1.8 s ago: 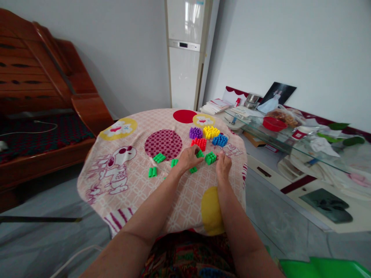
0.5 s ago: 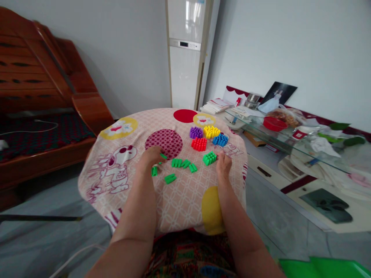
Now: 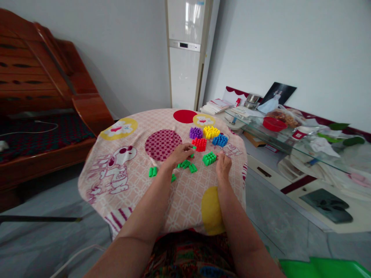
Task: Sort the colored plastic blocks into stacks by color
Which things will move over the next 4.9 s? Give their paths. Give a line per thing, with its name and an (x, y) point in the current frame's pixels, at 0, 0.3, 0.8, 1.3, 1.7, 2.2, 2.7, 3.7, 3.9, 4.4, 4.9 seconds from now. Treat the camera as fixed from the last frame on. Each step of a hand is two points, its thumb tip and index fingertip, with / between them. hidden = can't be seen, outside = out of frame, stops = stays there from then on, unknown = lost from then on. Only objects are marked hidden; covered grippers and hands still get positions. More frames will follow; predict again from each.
green plastic block: (191, 155) (196, 155) (202, 154) (205, 155) (205, 156) (205, 156) (205, 156) hidden hidden hidden hidden
green plastic block: (179, 165) (179, 165) (179, 165) (179, 165) (179, 165) (179, 161) (176, 155) (215, 160) (212, 163) hidden hidden
green plastic block: (153, 172) (153, 172) (153, 172) (153, 172) (153, 172) (153, 172) (153, 172) (153, 172) (153, 172) (153, 175) (196, 156)
left hand: (195, 151)/(196, 150) (196, 151)/(195, 158) (203, 153)/(203, 156) (204, 152)/(205, 157) (179, 148)/(181, 147) (177, 165)/(179, 161) (174, 153)/(175, 155) (214, 162)/(214, 160) (203, 157)/(203, 156) (154, 172)/(155, 166) (195, 155)/(198, 154)

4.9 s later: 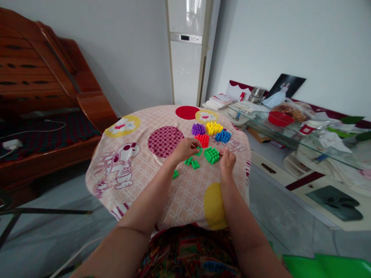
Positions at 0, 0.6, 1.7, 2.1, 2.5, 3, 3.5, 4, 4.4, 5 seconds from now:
green plastic block: (189, 161) hidden (203, 157) (206, 160) (208, 157) (207, 156) (205, 156) hidden hidden hidden
green plastic block: (195, 164) (195, 164) (195, 164) (195, 164) (195, 164) (195, 164) (195, 164) (200, 162) (202, 157) (203, 158)
left hand: (198, 152)/(200, 150) (201, 155)/(204, 152) (204, 157)/(204, 158) (210, 164)/(207, 161) (210, 162)/(208, 159) (207, 164)/(207, 159) (194, 157)/(192, 157) (199, 164)/(200, 161) (199, 159)/(202, 157) (176, 170)/(175, 166)

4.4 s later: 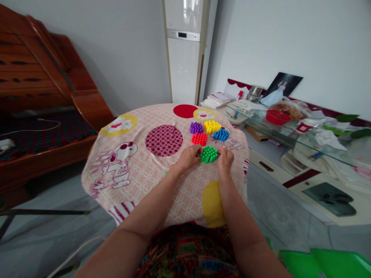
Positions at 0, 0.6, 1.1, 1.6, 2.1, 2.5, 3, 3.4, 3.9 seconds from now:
green plastic block: (171, 174) (171, 174) (186, 164) (206, 159) (204, 161) hidden hidden hidden hidden
bunch of red blocks: (199, 139) (199, 139) (199, 139) (199, 139) (199, 139) (199, 139) (184, 135) (176, 137) (177, 134)
bunch of blue blocks: (221, 134) (221, 134) (221, 134) (221, 134) (221, 134) (221, 134) (196, 134) (181, 131) (167, 148)
left hand: (197, 158)/(201, 156) (174, 168)/(173, 165) (187, 163)/(188, 163) (205, 162)/(206, 160) (190, 154)/(190, 153) (214, 171)/(219, 158) (179, 146)/(180, 135) (166, 133)/(167, 126) (167, 132)/(167, 128)
right hand: (225, 147)/(216, 150) (225, 147)/(216, 151) (225, 147)/(217, 151) (225, 147)/(217, 150) (225, 148)/(217, 151) (230, 134)/(229, 134) (196, 134)/(197, 132) (170, 141)/(168, 139) (210, 121)/(210, 125)

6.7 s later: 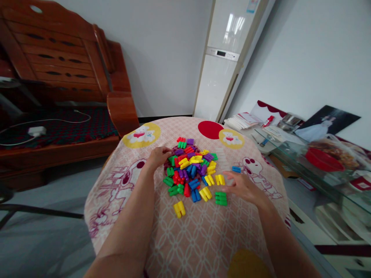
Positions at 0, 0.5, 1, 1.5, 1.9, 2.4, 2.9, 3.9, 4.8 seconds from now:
bunch of yellow blocks: (210, 179) (201, 178) stops
green plastic block: hidden hidden (214, 157) (213, 157) (213, 157) (222, 153) (252, 156) stops
green plastic block: hidden hidden hidden hidden hidden (200, 166) (200, 166) (201, 164) (238, 157)
blue plastic block: (236, 169) (236, 169) (215, 171) hidden hidden hidden hidden hidden hidden
right hand: (223, 188)/(221, 173) (212, 180)/(210, 169) (211, 170)/(209, 163) (215, 155)/(214, 154) (210, 159)/(210, 152) (221, 156)/(218, 148) (255, 158)/(252, 154) (200, 166)/(198, 163) (240, 158)/(240, 162)

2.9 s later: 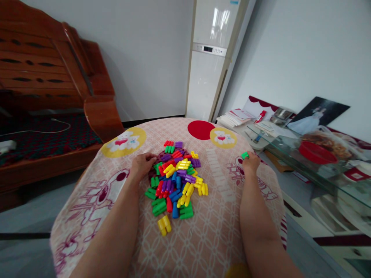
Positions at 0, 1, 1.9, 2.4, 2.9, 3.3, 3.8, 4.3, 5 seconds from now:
green plastic block: (191, 171) (191, 169) (231, 158) (243, 157) (244, 158) stops
green plastic block: (169, 149) (169, 149) (169, 149) (169, 149) (169, 149) (172, 149) (190, 151) (198, 161) (240, 158)
left hand: (155, 159)/(157, 158) (156, 158)/(157, 158) (156, 158)/(156, 158) (157, 158)/(157, 158) (160, 154)/(163, 152) (169, 149)/(174, 154) (187, 154)/(187, 158) (193, 161)/(196, 158) (160, 155)/(160, 154)
right hand: (248, 158)/(245, 153) (189, 172)/(187, 169) (233, 159)/(233, 163) (244, 158)/(244, 159) (235, 151)/(235, 152) (220, 154)/(219, 156) (206, 153)/(203, 148) (202, 161)/(199, 161) (243, 159)/(242, 159)

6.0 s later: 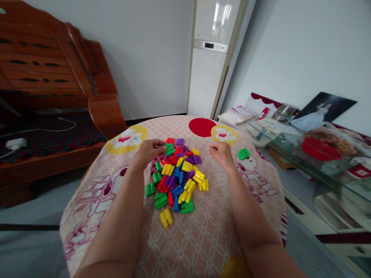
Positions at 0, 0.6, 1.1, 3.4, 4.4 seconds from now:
green plastic block: (169, 149) (213, 146) (241, 155) (239, 157) (239, 157)
green plastic block: (158, 166) (158, 166) (158, 166) (251, 160) (246, 160)
left hand: (169, 148)/(167, 147) (188, 148)/(186, 144) (160, 153)/(160, 152) (171, 144)/(168, 141) (155, 167)/(156, 165)
right hand: (207, 148)/(208, 152) (217, 148)/(216, 148) (244, 156)/(241, 158) (247, 164)/(250, 166) unknown

